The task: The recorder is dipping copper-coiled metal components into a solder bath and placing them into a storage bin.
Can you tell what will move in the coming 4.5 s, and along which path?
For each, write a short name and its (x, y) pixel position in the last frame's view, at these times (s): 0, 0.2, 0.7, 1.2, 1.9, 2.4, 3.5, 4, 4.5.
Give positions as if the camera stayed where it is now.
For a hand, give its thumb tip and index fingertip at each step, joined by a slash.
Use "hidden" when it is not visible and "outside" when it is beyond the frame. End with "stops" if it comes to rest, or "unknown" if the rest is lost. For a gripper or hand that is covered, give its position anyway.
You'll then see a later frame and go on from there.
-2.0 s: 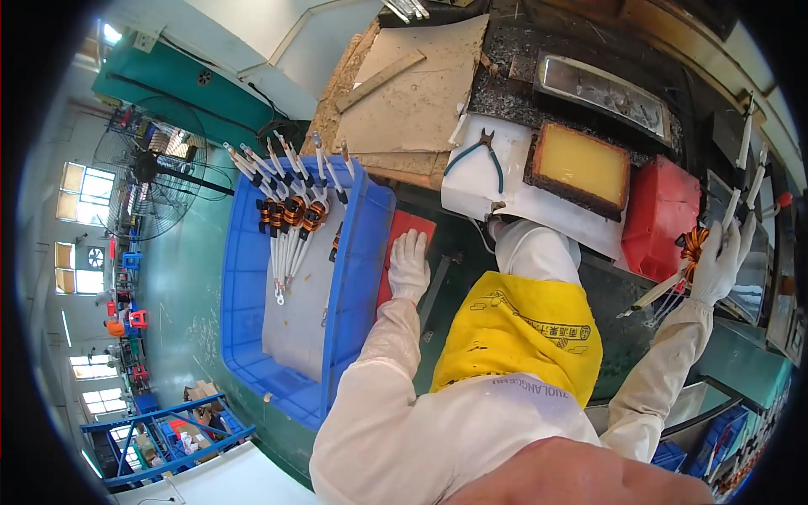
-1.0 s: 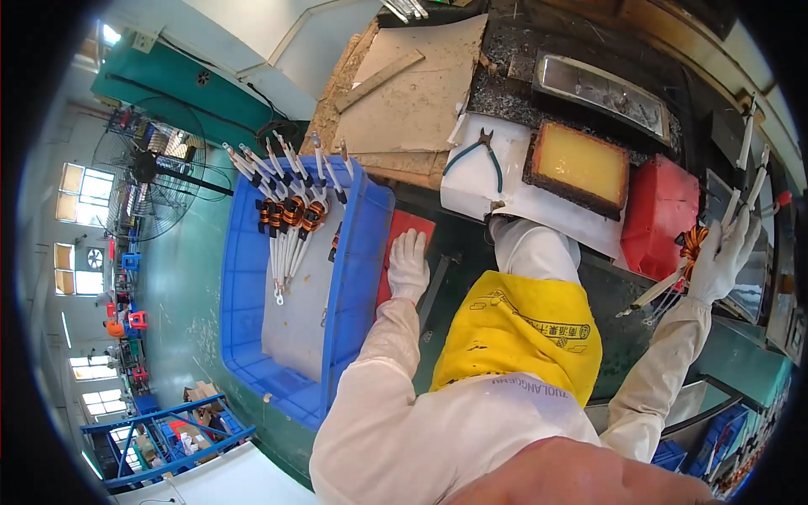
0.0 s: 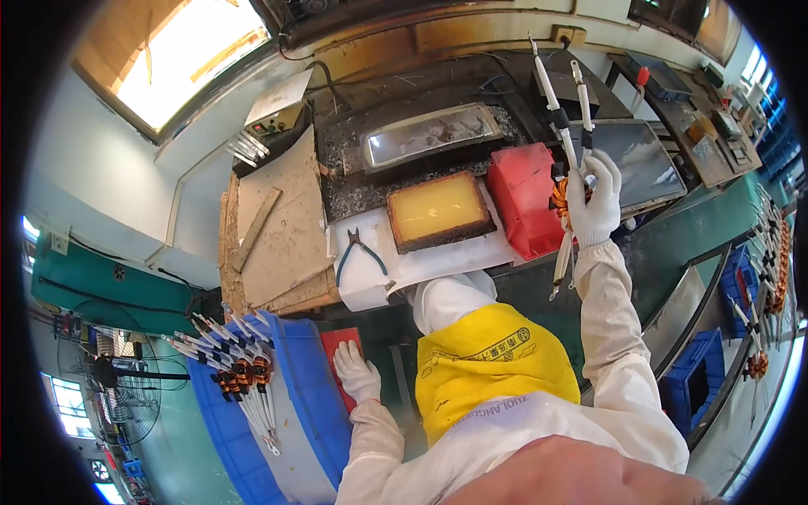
copper coil with white leads: (563, 198) (563, 197) (569, 197) (647, 209) (743, 397) (729, 411) (738, 416) (751, 388) (758, 379)
right hand: (575, 172)/(587, 158) (573, 179)/(581, 169) (560, 208)/(581, 179) (640, 222)/(656, 194) (744, 404)/(756, 390) (732, 415)/(740, 405) (739, 379)/(743, 380) (747, 357)/(751, 356) (747, 366)/(760, 359)

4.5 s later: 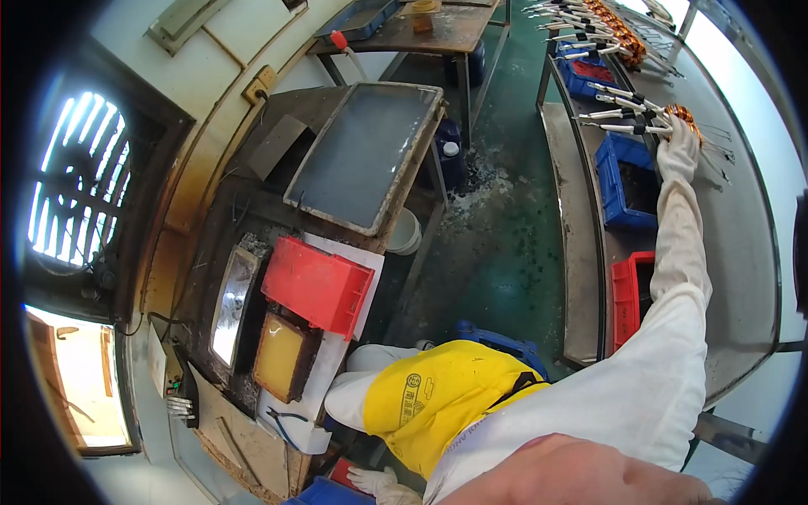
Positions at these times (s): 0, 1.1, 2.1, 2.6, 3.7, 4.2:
copper coil with white leads: (689, 130) (681, 120) (667, 95) hidden hidden hidden
right hand: (665, 134)/(672, 114) (666, 127)/(685, 132) (661, 108)/(669, 102) (640, 122)/(647, 118) (347, 389)/(344, 406) (342, 410)/(343, 427)

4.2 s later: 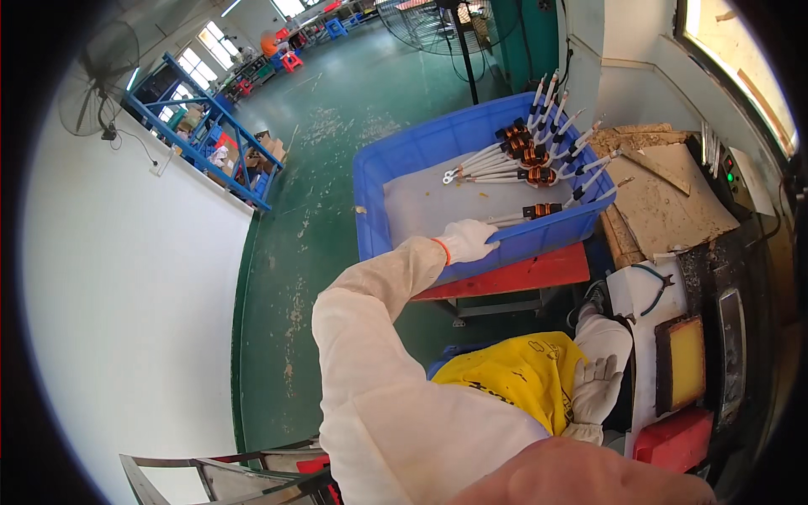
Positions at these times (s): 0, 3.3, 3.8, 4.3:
left hand: (497, 245)/(497, 235) (534, 225)/(531, 209) (534, 227)/(530, 210) (533, 225)/(526, 219)

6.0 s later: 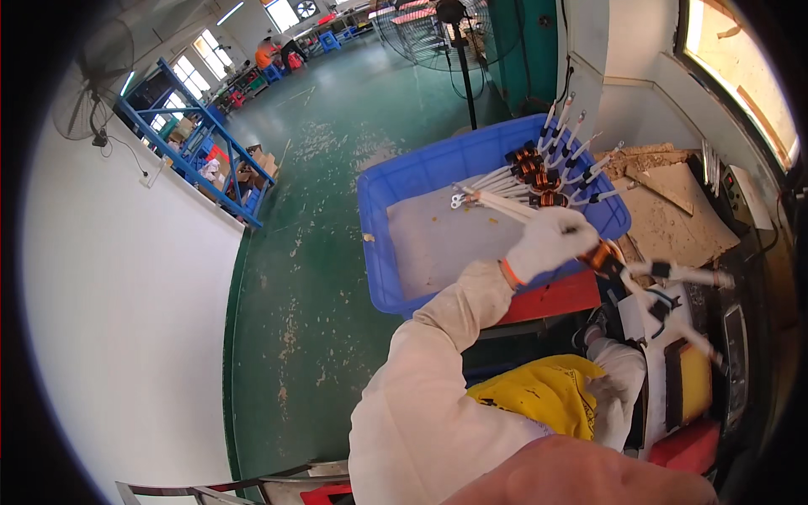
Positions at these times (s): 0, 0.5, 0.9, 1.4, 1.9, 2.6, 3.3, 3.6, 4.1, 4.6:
copper coil with white leads: (601, 259) (625, 429) (614, 437) (619, 429) (609, 426) (604, 423) (607, 424) (603, 419) (596, 420) (617, 426)
left hand: (590, 237)/(581, 240) (620, 436)/(616, 429) (612, 445)/(606, 433) (596, 395)/(602, 389) (609, 364)/(619, 350) (604, 370)/(610, 365) (598, 368)/(603, 368) (598, 365)/(602, 366) (594, 375)/(599, 374) (621, 354)/(623, 348)
right hand: (616, 395)/(607, 379) (626, 446)/(647, 428) (593, 445)/(633, 416) (605, 428)/(634, 425) (597, 425)/(624, 423) (593, 425)/(623, 419) (599, 422)/(625, 419) (596, 420)/(622, 415) (589, 423)/(617, 414) (608, 420)/(628, 418)

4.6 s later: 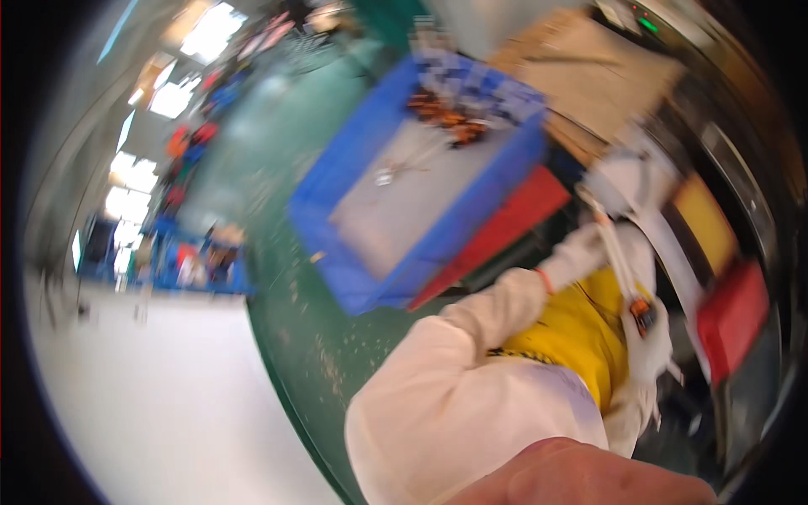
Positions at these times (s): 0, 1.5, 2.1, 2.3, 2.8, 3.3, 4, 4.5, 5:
copper coil with white leads: (643, 314) (641, 315) (644, 314) (649, 312) (648, 316) (652, 312) (653, 316) (642, 313) (661, 327)
left hand: (610, 238)/(609, 230) (604, 204)/(603, 230) (570, 210)/(594, 240) (577, 204)/(598, 222) (598, 232)/(604, 255) (607, 235)/(606, 246) (575, 188)/(596, 213) (567, 188)/(581, 210) (575, 185)/(589, 202)
right hand: (629, 312)/(651, 300) (631, 314)/(655, 301) (637, 317)/(657, 301) (636, 314)/(656, 300) (635, 311)/(658, 303) (638, 310)/(658, 301) (638, 325)/(669, 304) (630, 323)/(659, 302) (649, 331)/(680, 319)

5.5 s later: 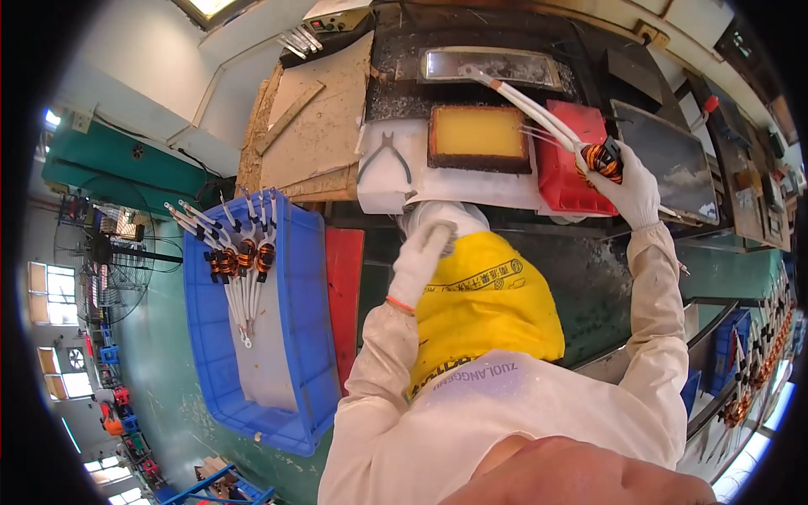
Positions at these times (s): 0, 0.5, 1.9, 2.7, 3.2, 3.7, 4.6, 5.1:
copper coil with white leads: (602, 160) (591, 143) (581, 138) (578, 136) (585, 137) (582, 132) (569, 112) (568, 110)
left hand: (443, 230)/(450, 228) (568, 138)/(572, 113) (558, 148)/(552, 122) (556, 147)/(552, 123) (560, 142)/(561, 119) (365, 238)/(363, 226) (367, 268)/(351, 245) (367, 267)/(351, 245)
right hand: (594, 173)/(613, 142) (584, 161)/(598, 127) (575, 154)/(583, 119) (575, 153)/(582, 118) (579, 154)/(582, 105) (578, 135)/(590, 93) (555, 105)/(571, 69) (554, 102)/(568, 67)

